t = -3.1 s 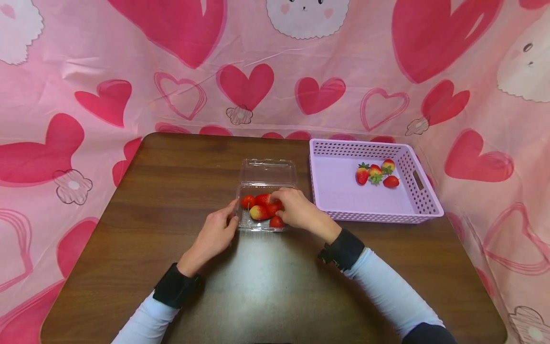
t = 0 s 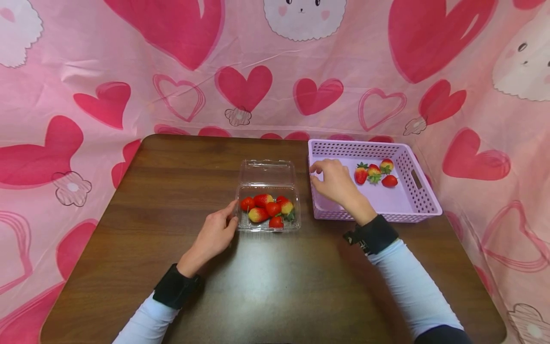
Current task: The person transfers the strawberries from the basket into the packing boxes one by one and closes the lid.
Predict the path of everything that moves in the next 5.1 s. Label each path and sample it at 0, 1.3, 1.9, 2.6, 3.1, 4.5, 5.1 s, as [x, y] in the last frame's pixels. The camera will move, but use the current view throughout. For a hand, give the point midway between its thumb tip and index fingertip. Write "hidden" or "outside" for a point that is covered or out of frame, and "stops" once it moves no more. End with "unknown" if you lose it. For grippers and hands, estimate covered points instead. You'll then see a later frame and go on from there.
right hand: [312, 176] [350, 169] [359, 174] [358, 178] [358, 182] [356, 187] [355, 187]

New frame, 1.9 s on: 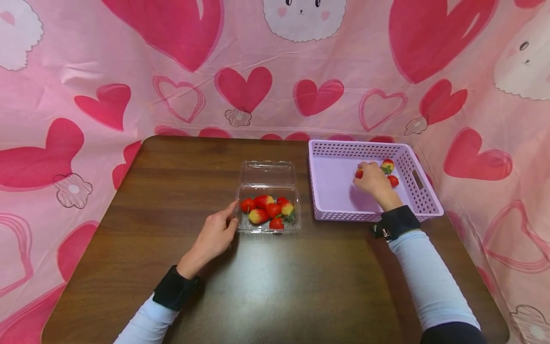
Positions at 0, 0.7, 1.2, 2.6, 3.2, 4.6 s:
red and yellow strawberry with green leaves: [359, 174] [358, 176] [358, 178] [357, 183] [355, 184] [349, 183]
right hand: [360, 174] [359, 178] [359, 183] [357, 188] [355, 188] [348, 186]

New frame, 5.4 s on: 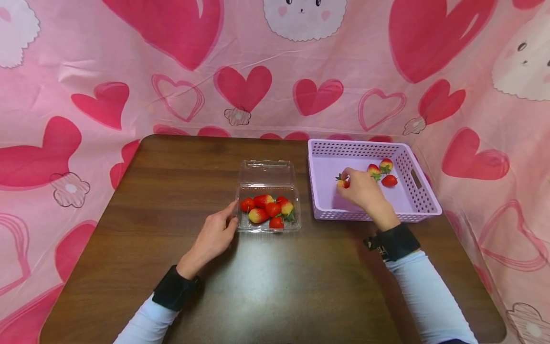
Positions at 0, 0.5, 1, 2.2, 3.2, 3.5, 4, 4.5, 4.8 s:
red and yellow strawberry with green leaves: [343, 183] [339, 184] [335, 184] [327, 186] [316, 187] [309, 191] [301, 198] [292, 204] [288, 208]
right hand: [343, 184] [338, 185] [333, 186] [325, 188] [312, 190] [305, 193] [296, 200] [288, 207] [284, 211]

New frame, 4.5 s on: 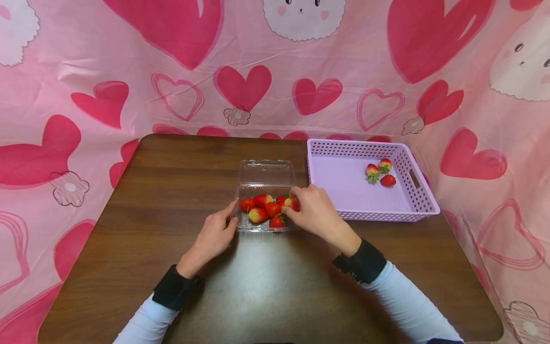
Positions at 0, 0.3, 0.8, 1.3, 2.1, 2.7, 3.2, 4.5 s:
red and yellow strawberry with green leaves: [291, 204] [287, 208] [286, 209] [285, 211] [284, 218] stops
right hand: [287, 206] [283, 210] [282, 211] [281, 213] [285, 217] [290, 207] [299, 196] [347, 170]

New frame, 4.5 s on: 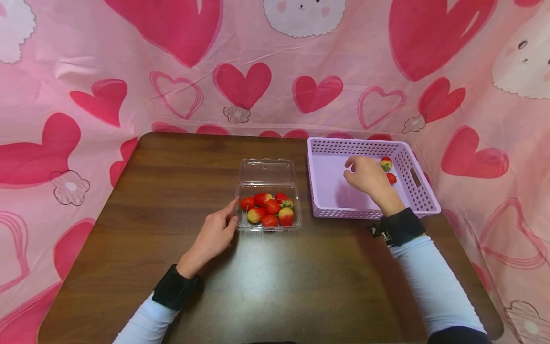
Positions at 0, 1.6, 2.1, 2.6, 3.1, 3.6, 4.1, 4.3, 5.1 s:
all-red strawberry: [391, 179] hidden [389, 180] [387, 185] [386, 190] [387, 191] [381, 194] [380, 195] [373, 192]

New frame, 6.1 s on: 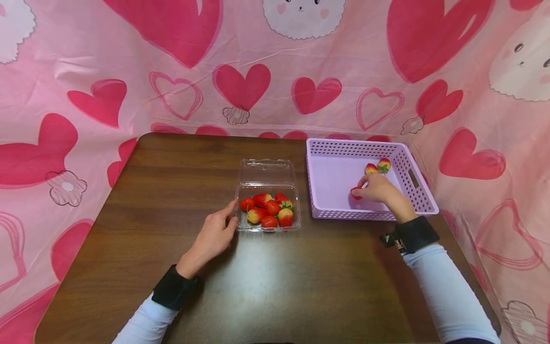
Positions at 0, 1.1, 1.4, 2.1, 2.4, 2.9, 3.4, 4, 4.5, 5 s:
all-red strawberry: [358, 193] [343, 190] [340, 190] [331, 192] [326, 192] [318, 193] [299, 198] [268, 210] [256, 217] [252, 219]
right hand: [358, 192] [343, 189] [341, 189] [332, 191] [326, 192] [318, 194] [297, 200] [264, 212] [252, 219] [253, 220]

